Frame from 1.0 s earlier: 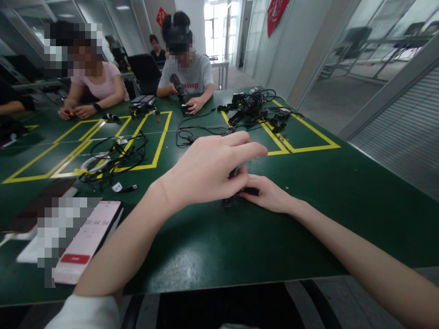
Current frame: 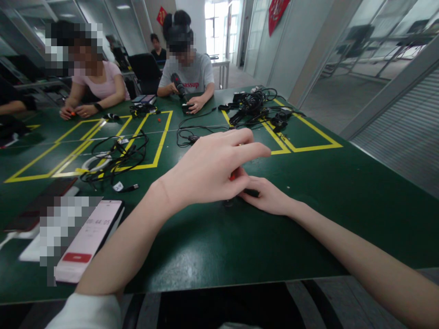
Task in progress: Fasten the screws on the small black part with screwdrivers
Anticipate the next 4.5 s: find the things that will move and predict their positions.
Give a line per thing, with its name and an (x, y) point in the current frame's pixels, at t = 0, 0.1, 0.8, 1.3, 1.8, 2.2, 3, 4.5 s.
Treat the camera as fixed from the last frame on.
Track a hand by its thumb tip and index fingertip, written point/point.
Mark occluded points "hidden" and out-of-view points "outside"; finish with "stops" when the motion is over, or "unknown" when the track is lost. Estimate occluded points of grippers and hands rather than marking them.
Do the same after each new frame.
orange and black screwdriver: (235, 175) (232, 173) (235, 175) (236, 178) (234, 175) (234, 174) (234, 176) (229, 165)
left hand: (240, 166)/(262, 160) (240, 161)/(261, 156) (242, 162)/(259, 160) (242, 169)/(261, 162) (241, 163)/(261, 160) (244, 164)/(259, 162) (241, 165)/(262, 162) (243, 146)/(243, 146)
right hand: (241, 193)/(232, 196) (241, 196)/(230, 195) (233, 201)/(229, 196) (233, 201)/(231, 197) (236, 201)/(230, 192) (239, 197)/(232, 193) (239, 194)/(233, 195) (230, 200)/(223, 192)

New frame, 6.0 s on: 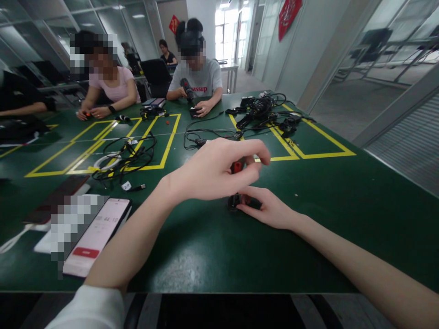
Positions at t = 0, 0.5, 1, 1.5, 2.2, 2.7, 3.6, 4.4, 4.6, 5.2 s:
orange and black screwdriver: (236, 171) (236, 180) (230, 170) (238, 177) (241, 181) (242, 178) (242, 184) stops
left hand: (253, 167)/(264, 172) (254, 164)/(252, 184) (256, 153)/(242, 160) (248, 162)/(265, 163) (244, 176)/(269, 169) (246, 171)/(269, 165) (247, 174)/(276, 162) (247, 176)/(281, 158) (246, 174)/(284, 153) (249, 173)/(281, 159)

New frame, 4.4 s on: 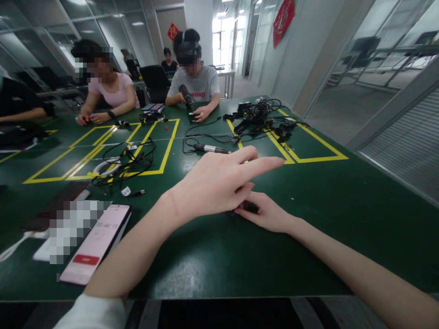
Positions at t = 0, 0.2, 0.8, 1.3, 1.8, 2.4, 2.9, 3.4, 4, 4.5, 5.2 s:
left hand: (244, 181)/(276, 164) (243, 179)/(279, 159) (246, 178)/(276, 164) (249, 179)/(275, 165) (247, 178)/(269, 174) (242, 171)/(249, 167) (246, 176)/(258, 170) (244, 176)/(262, 167) (245, 177)/(264, 173) (243, 171)/(261, 170) (252, 182)/(266, 182)

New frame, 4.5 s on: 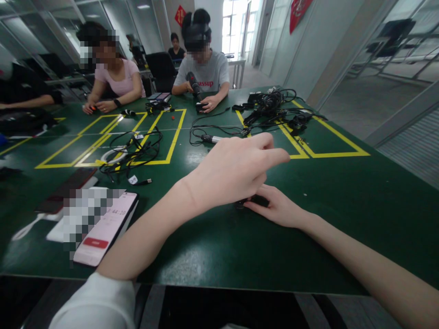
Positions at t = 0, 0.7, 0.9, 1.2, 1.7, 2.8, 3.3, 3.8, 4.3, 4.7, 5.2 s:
orange and black screwdriver: (256, 181) (259, 184) (256, 180) (254, 171) (254, 174) (250, 169) (249, 169) (252, 171) stops
small black part: (252, 201) (261, 204) (256, 202) (250, 200) (255, 202) (252, 197) stops
left hand: (257, 162)/(275, 162) (265, 175)/(280, 175) (259, 169)/(281, 171) (256, 167)/(294, 150) (255, 169)/(273, 162) (260, 156)/(276, 155) (256, 156)/(273, 157) (260, 160)/(273, 160) (261, 163)/(277, 161) (259, 164)/(275, 161) (259, 162)/(278, 160)

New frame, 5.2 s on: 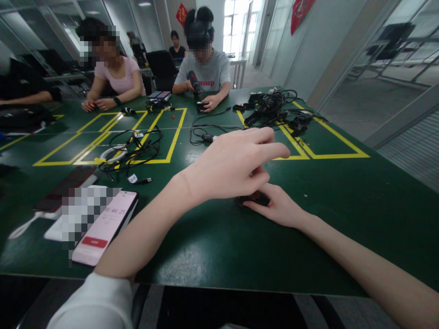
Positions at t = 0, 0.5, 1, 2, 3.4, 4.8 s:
orange and black screwdriver: (253, 172) (251, 172) (253, 172) (253, 175) (255, 178) (255, 155)
right hand: (244, 201)/(245, 197) (244, 201)/(243, 196) (244, 201)/(244, 197) (244, 201)/(244, 196) (245, 201)/(247, 200) (253, 196)/(243, 189)

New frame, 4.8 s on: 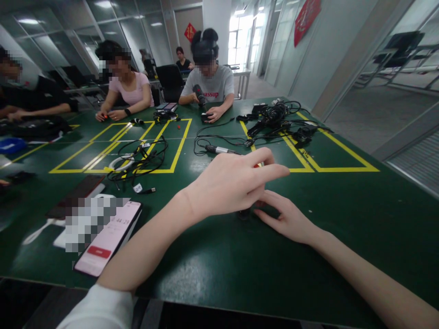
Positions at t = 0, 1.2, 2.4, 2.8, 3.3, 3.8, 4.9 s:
orange and black screwdriver: (257, 170) (254, 179) (251, 183) (250, 180) (254, 182) (249, 188) (257, 192)
small black part: (248, 212) (245, 211) (245, 210) (239, 214) (236, 213) stops
left hand: (261, 177)/(280, 174) (263, 173)/(281, 170) (236, 179)/(241, 172) (250, 225)/(244, 215) (251, 225)/(240, 211) stops
right hand: (256, 209)/(246, 202) (250, 212)/(244, 206) (242, 200)/(244, 207) (245, 198)/(238, 208) (241, 201)/(237, 209) (242, 205)/(241, 213) (241, 208)/(249, 213)

